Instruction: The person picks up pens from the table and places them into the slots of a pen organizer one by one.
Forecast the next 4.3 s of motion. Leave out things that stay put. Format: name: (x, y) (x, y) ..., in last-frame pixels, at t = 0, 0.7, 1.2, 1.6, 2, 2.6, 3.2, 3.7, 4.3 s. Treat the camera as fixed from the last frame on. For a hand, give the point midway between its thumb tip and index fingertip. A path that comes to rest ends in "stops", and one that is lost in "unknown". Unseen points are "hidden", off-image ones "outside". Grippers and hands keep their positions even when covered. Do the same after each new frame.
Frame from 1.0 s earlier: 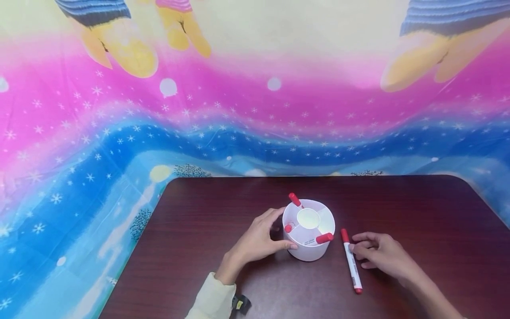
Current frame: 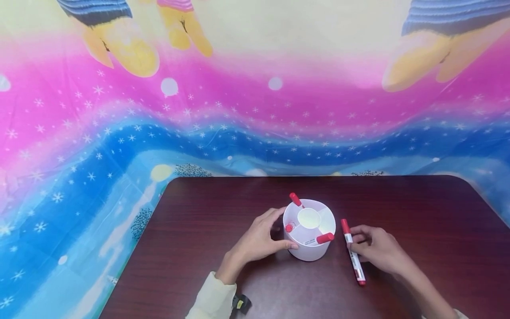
white marker with red cap: (353, 252) (355, 233) (363, 216) (363, 209) (359, 205) (347, 203) (340, 205) (339, 205) (336, 208)
right hand: (351, 239) (358, 226) (368, 212) (368, 204) (365, 198) (353, 195) (346, 198) (344, 199) (341, 202)

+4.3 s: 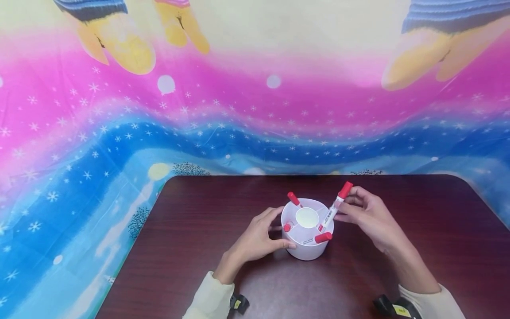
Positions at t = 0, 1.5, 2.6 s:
white marker with red cap: (334, 207) (330, 212) (323, 216)

